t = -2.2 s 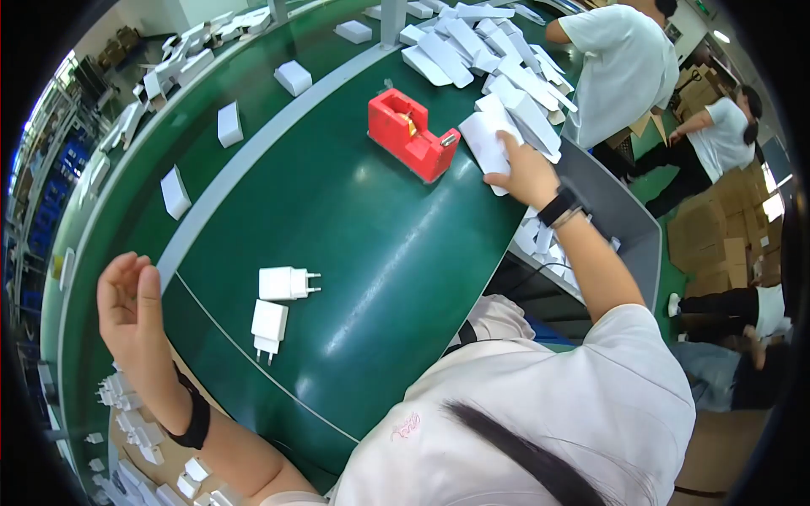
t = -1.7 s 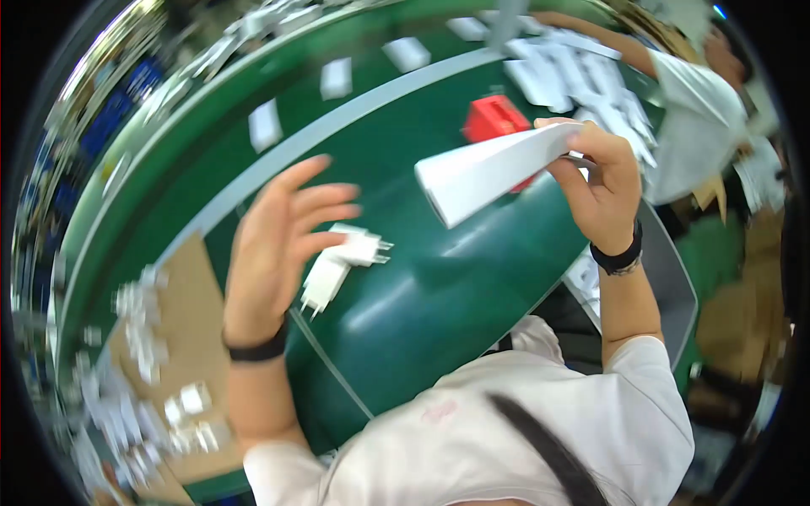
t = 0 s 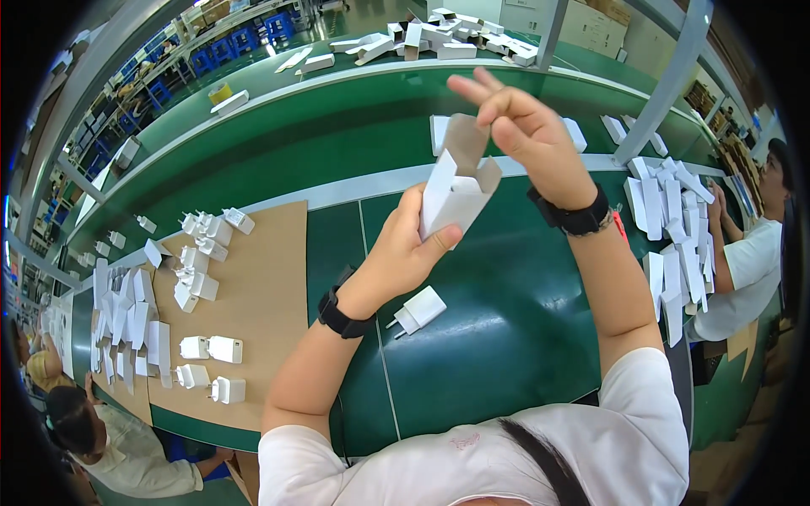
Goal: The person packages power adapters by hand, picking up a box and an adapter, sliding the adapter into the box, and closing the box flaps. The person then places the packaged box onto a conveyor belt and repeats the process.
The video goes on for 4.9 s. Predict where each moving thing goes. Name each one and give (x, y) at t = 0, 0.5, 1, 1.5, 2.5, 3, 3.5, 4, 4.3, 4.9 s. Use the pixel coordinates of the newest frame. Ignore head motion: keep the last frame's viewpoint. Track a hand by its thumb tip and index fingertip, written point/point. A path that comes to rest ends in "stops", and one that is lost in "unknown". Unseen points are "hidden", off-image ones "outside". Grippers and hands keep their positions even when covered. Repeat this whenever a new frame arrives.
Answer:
white cardboard box: (456, 192) (376, 132) (404, 155) stops
white cardboard box: hidden hidden hidden (673, 224) (302, 269) (304, 285) (274, 282) (268, 280) (248, 279) (214, 234)
white power adapter: (419, 311) (419, 311) (419, 311) (419, 311) (426, 233) (360, 226) (313, 232) (307, 236) (300, 240) hidden
left hand: (463, 229)/(442, 189) (377, 199)/(337, 166) (391, 211)/(381, 185) (430, 247)/(426, 219) (341, 274)/(309, 251) (360, 276)/(327, 251) (349, 264)/(302, 250) (340, 262)/(294, 248) (333, 256)/(285, 245) (322, 264)/(288, 241)
right hand: (490, 129)/(484, 127) (375, 113)/(377, 112) (647, 220)/(651, 200) (659, 225)/(682, 202) (436, 251)/(424, 213) (365, 233)/(363, 203) (330, 241)/(331, 214) (317, 223)/(316, 214) (310, 236)/(306, 191) (348, 109)/(347, 103)

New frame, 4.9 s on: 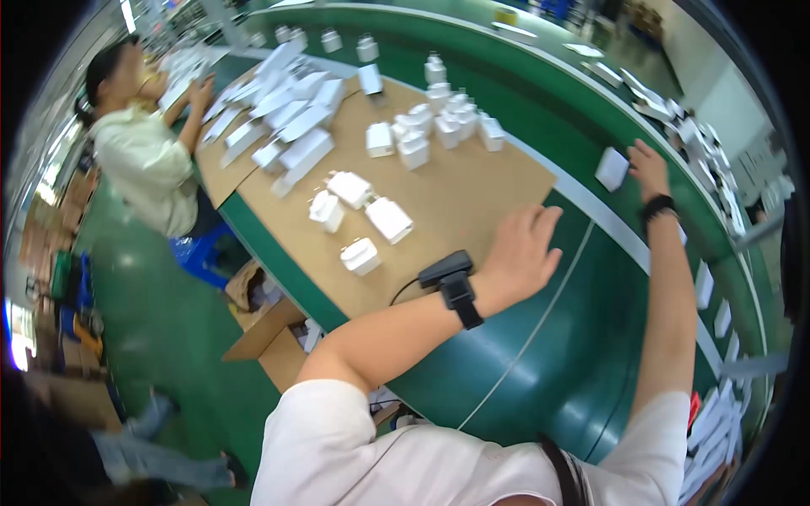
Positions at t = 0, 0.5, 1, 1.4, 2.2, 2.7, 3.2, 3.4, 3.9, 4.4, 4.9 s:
white cardboard box: hidden hidden (427, 129) (468, 155) (480, 181) (461, 168) (608, 163) (625, 204) stops
white cardboard box: (305, 152) (305, 152) (305, 152) (305, 152) (305, 152) (305, 152) (305, 152) (323, 144) (354, 134) (433, 195) (450, 199)
white power adapter: (491, 132) (491, 132) hidden hidden (522, 158) (492, 188) hidden hidden hidden hidden hidden
white power adapter: (389, 219) (389, 219) (389, 219) (389, 219) (389, 219) (389, 219) (389, 219) (389, 219) (463, 159) (519, 166) (488, 160)
left hand: (564, 251)/(565, 208) (310, 131)/(286, 102) (365, 154)/(383, 103) (517, 195)/(475, 166) (507, 219)/(477, 187) (508, 216)/(473, 181) (321, 134)/(307, 114) (337, 154)/(317, 128) (309, 139)/(344, 132) (390, 185)/(427, 185) (412, 193)/(449, 196)
right hand: (643, 149)/(642, 142) (660, 151)/(652, 126) (431, 176)/(414, 98) (505, 179)/(501, 143) (542, 165)/(540, 141) (502, 199)/(511, 134) (627, 142)/(635, 140) (517, 149)/(520, 128) (487, 170)/(479, 153) (541, 158)/(538, 143) (495, 161)/(506, 136)

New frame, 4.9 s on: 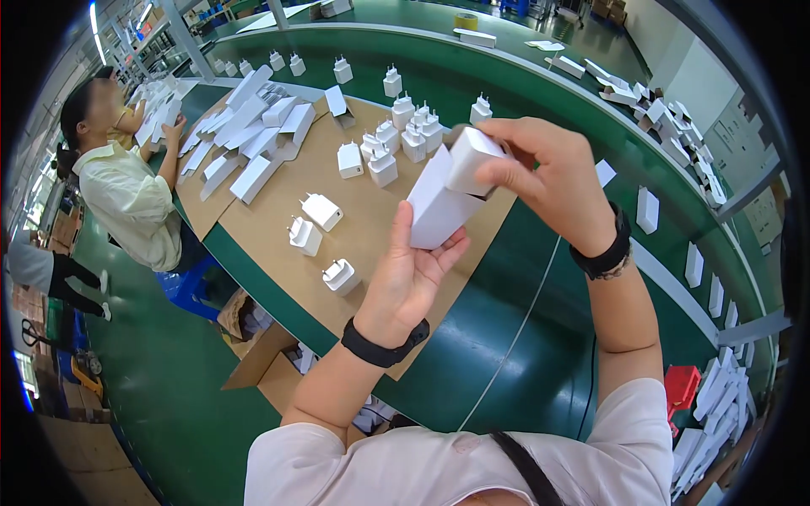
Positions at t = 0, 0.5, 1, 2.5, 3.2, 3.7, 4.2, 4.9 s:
white cardboard box: (439, 202) (450, 202) (475, 189) hidden (660, 225) stops
white cardboard box: (253, 178) (253, 178) (253, 178) (440, 214) (472, 223) (572, 145) (621, 195) (621, 195)
white cardboard box: hidden hidden hidden (264, 163) (264, 163) (264, 163) (264, 156) (429, 215)
white power adapter: (481, 111) (481, 111) (481, 111) (533, 193) hidden hidden hidden hidden
white power adapter: (414, 144) (414, 144) (414, 144) (414, 144) (414, 144) (414, 144) (414, 144) (543, 224)
left hand: (401, 202)/(435, 203) (411, 204)/(450, 205) (424, 225)/(451, 223) (454, 236)/(420, 197) (481, 245)/(446, 208) (261, 184)/(244, 170) (276, 170)/(255, 161) (403, 205)/(432, 199)
right hand: (481, 160)/(487, 137) (487, 166)/(486, 136) (501, 182)/(509, 135) (551, 208)/(539, 173) (513, 190)/(517, 136) (585, 129)/(583, 121) (404, 173)/(411, 137) (543, 256)/(555, 183)

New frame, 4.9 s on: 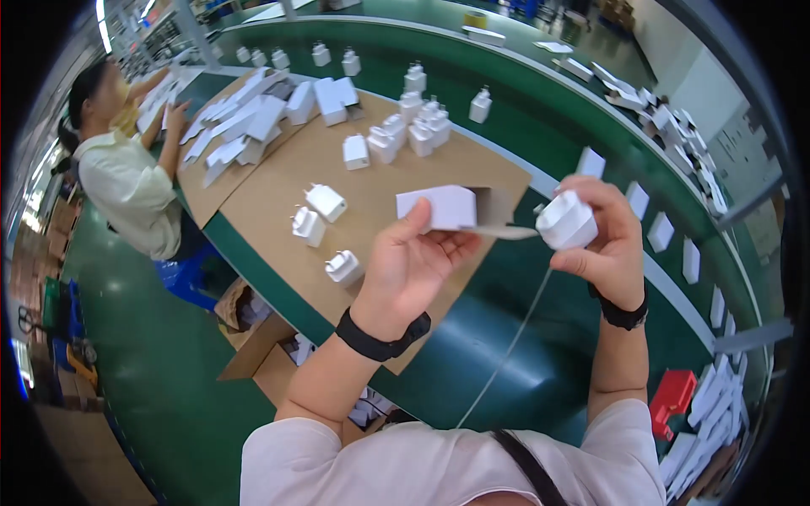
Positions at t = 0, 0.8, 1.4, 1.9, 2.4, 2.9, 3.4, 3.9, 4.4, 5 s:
white cardboard box: (440, 209) (495, 236) (499, 249) (497, 239) (581, 155) (601, 173) stops
white cardboard box: hidden hidden hidden hidden hidden hidden hidden (357, 87) (515, 210) (490, 229)
white power adapter: (566, 220) (610, 250) (591, 236) hidden hidden hidden hidden hidden hidden hidden
white power adapter: (343, 267) (343, 267) (343, 267) (343, 267) (343, 267) (343, 267) (325, 253) (521, 199) (640, 204) (595, 224)
left hand: (416, 197)/(445, 193) (499, 271)/(465, 205) (505, 276)/(469, 225) (503, 266)/(448, 229) (346, 186)/(316, 160) (307, 126)/(285, 104) (355, 141)/(339, 122) (353, 100)/(340, 74) (507, 220)/(502, 178) (498, 244)/(480, 193)
right hand: (555, 254)/(570, 183) (593, 252)/(579, 224) (565, 237)/(566, 217) (559, 213)/(552, 190) (584, 141)/(599, 132) (462, 174)/(457, 153) (321, 262)/(322, 256) (499, 217)/(534, 161) (638, 222)/(645, 174) (602, 220)/(594, 208)

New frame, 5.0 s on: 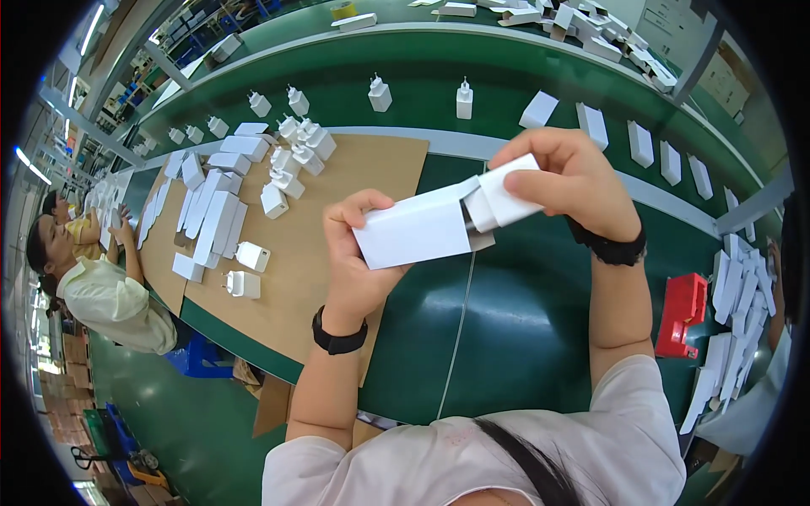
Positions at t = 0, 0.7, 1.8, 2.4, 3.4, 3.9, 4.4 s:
white cardboard box: (415, 229) (400, 224) (527, 111) stops
white cardboard box: hidden hidden hidden (174, 266) (425, 196) (409, 210) (417, 212)
white power adapter: (505, 194) (460, 190) hidden hidden hidden hidden hidden
white power adapter: (464, 100) (464, 100) (464, 100) (490, 106) (442, 127) (415, 161) (401, 173)
left hand: (417, 251)/(366, 217) (418, 250)/(356, 223) (201, 245)/(183, 236) (200, 213)/(189, 224) (405, 227)/(391, 190) (423, 237)/(394, 202) (429, 235)/(411, 195)
right hand: (510, 188)/(499, 174) (461, 184)/(473, 164) (547, 84)/(546, 49) (509, 103)/(506, 61) (477, 129)/(451, 108) (463, 192)/(454, 143) (442, 201)/(430, 171)

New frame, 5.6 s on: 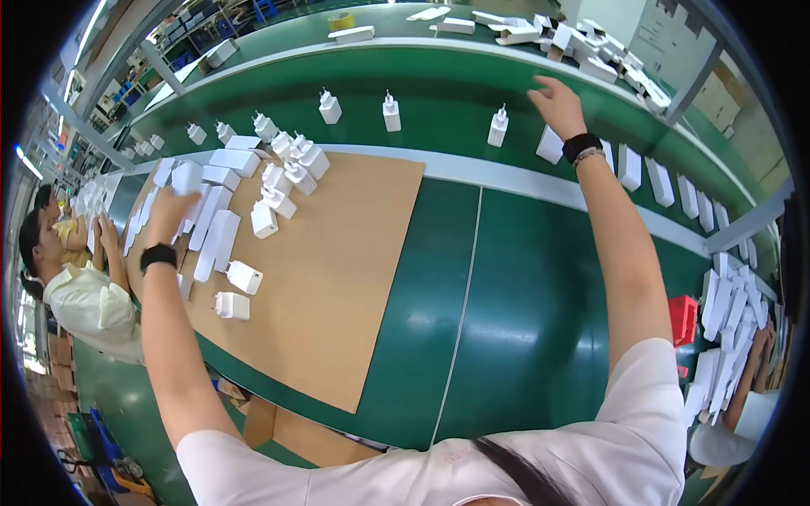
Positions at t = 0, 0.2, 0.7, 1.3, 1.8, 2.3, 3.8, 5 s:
white cardboard box: (185, 181) (150, 149) (397, 208) (450, 276) (395, 237) (408, 249) (479, 118) (479, 118)
white power adapter: (499, 126) (505, 124) (487, 160) (468, 215) (463, 211) (426, 222) hidden hidden
white power adapter: (391, 113) (391, 113) (391, 113) (391, 113) (391, 113) (391, 113) (435, 91) (358, 218)
left hand: (206, 191)/(187, 188) (170, 159)/(166, 142) (402, 232)/(404, 180) (432, 299)/(440, 225) (410, 254)/(386, 209) (424, 263)/(405, 219) (179, 233)/(163, 223) (329, 278)/(301, 254)
right hand: (536, 101)/(547, 79) (499, 123)/(522, 81) (477, 181)/(479, 127) (451, 232)/(446, 201) (459, 235)/(449, 192) (427, 245)/(407, 198) (431, 102)/(438, 79) (396, 227)/(387, 200)

